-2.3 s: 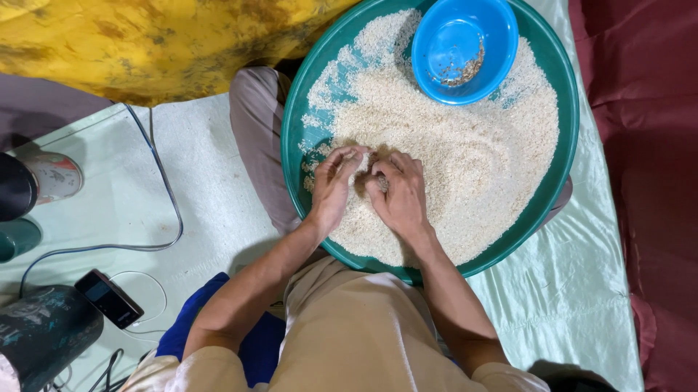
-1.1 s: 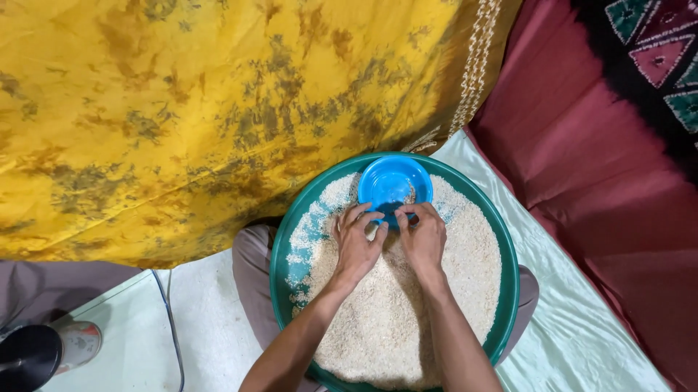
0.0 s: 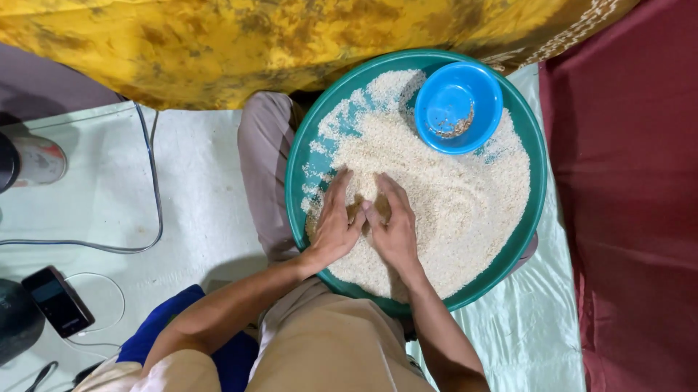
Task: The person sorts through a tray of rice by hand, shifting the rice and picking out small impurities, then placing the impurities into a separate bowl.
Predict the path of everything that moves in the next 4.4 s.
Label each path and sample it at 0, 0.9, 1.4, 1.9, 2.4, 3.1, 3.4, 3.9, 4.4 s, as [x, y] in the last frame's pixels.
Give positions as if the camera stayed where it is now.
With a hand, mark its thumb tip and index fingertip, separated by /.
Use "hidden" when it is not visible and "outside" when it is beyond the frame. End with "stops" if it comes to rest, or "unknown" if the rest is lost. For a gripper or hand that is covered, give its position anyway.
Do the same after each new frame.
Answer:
left hand: [365, 207]/[352, 170] [351, 183]/[361, 165] [350, 182]/[361, 167] [354, 179]/[360, 169] [355, 182]/[359, 174] [357, 185]/[362, 174] [356, 186]/[362, 175] [366, 189]/[371, 179] [408, 174]/[406, 166]
right hand: [364, 200]/[378, 174] [384, 190]/[381, 173] [377, 193]/[376, 175] [363, 207]/[363, 194] [360, 204]/[360, 199] [360, 205]/[357, 203] [364, 205]/[360, 204] [375, 203]/[367, 203] [426, 185]/[421, 184]

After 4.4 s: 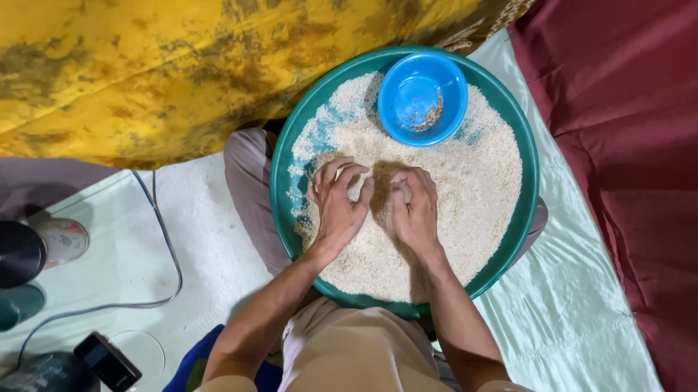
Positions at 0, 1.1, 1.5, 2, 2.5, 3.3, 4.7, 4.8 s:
small blue plastic bowl: [422, 99] [406, 105] [357, 140] [372, 152] [401, 148] [392, 152] [401, 159] [401, 159]
left hand: [371, 179]/[369, 171] [388, 143]/[387, 148] [339, 187]/[319, 158] [365, 196]/[352, 161] [398, 201]/[403, 186] [370, 236]/[325, 199] [368, 201]/[336, 172] [368, 197]/[331, 167]
right hand: [391, 185]/[387, 185] [433, 143]/[435, 143] [385, 175]/[393, 173] [393, 187]/[404, 186] [419, 187]/[432, 190] [409, 192]/[423, 194] [421, 200]/[435, 203] [421, 200]/[436, 204]

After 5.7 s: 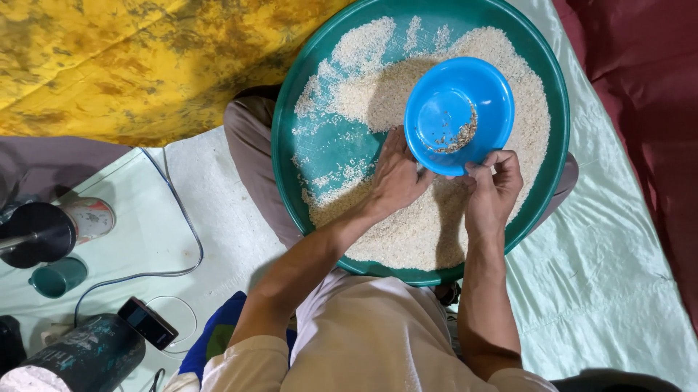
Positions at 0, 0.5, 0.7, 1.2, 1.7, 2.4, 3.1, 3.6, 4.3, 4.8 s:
small blue plastic bowl: [459, 117] [449, 112] [448, 112] [456, 113] [450, 109] [430, 111] [437, 112] [457, 116] [467, 110] [470, 111]
pile of white rice: [442, 161] [441, 162] [441, 162] [442, 163] [446, 162] [433, 163] [441, 163] [431, 172] [438, 168] [440, 170]
left hand: [439, 161]/[424, 133] [362, 120]/[334, 76] [370, 124]/[336, 78] [429, 133]/[406, 91] [372, 150]/[342, 111] [401, 163]/[377, 116] [408, 163]/[392, 111] [404, 115]/[383, 53] [397, 105]/[407, 48] [437, 113]/[449, 46]
right hand: [468, 163]/[485, 167] [460, 161]/[475, 164] [465, 163]/[477, 164] [466, 162]/[484, 167] [462, 161]/[480, 163] [446, 163]/[463, 165] [453, 162]/[471, 165] [465, 166]/[483, 167] [476, 164]/[493, 166] [478, 165]/[496, 168]

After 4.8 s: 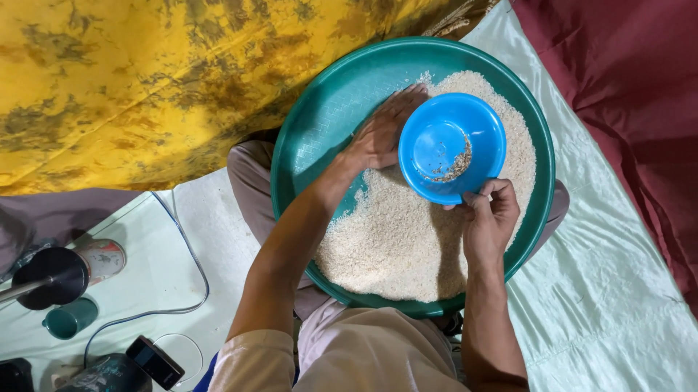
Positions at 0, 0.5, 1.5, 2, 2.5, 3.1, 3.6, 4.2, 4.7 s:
small blue plastic bowl: [452, 148] [440, 149] [414, 157] [415, 160] [406, 161] [405, 162] [402, 162] [398, 162] [368, 158]
pile of white rice: [432, 201] [431, 202] [431, 194] [429, 195] [431, 188] [426, 188] [424, 190] [430, 187] [432, 188]
left hand: [426, 151]/[431, 94] [367, 178]/[339, 135] [389, 247]/[356, 218] [404, 218]/[383, 187] [373, 238]/[330, 205] [361, 222]/[316, 194] [354, 189]/[311, 165] [393, 202]/[373, 170] [359, 225]/[351, 209]
right hand: [464, 195]/[480, 197] [455, 194]/[472, 195] [434, 201]/[450, 203] [435, 206]/[449, 207] [429, 205]/[443, 207] [428, 205]/[443, 206] [426, 205]/[439, 205] [422, 204]/[436, 205] [393, 195]/[406, 195]

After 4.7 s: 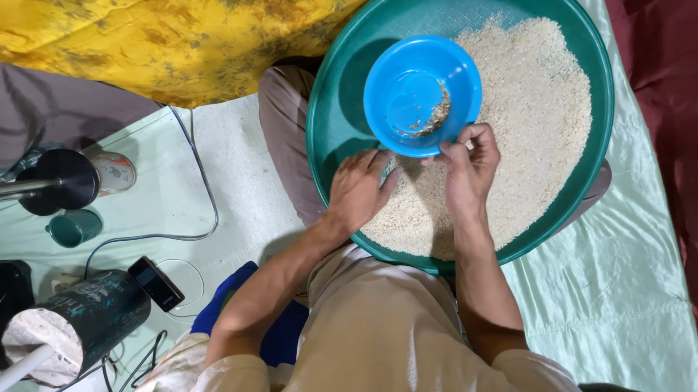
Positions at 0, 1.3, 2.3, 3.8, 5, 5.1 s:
small blue plastic bowl: [422, 96] [361, 126] stops
pile of white rice: [491, 139] [489, 131] [483, 135] [477, 135] [486, 141] [486, 142]
left hand: [400, 170]/[392, 152] [428, 195]/[423, 167] [416, 190]/[424, 167] [403, 183]/[408, 159] [434, 200]/[423, 167] [434, 201]/[420, 164]
right hand: [446, 142]/[462, 143] [464, 172]/[468, 163] [425, 171]/[425, 172] [408, 161]/[405, 157] [453, 181]/[465, 164] [451, 180]/[464, 162]

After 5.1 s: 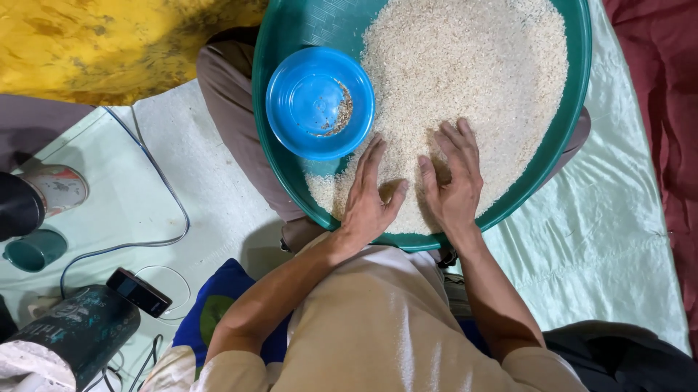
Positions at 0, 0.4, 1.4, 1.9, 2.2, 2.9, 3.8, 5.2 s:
left hand: [405, 181]/[384, 142] [406, 173]/[384, 130] [387, 171]/[384, 138] [385, 172]/[384, 140] [384, 173]/[384, 140] [389, 172]/[387, 138] [383, 165]/[387, 137] [389, 167]/[384, 129]
right hand: [420, 156]/[432, 134] [419, 156]/[425, 138] [390, 153]/[391, 153] [387, 152]/[388, 154] [385, 151]/[386, 154] [387, 150]/[387, 153] [393, 152]/[394, 152] [410, 157]/[412, 155]

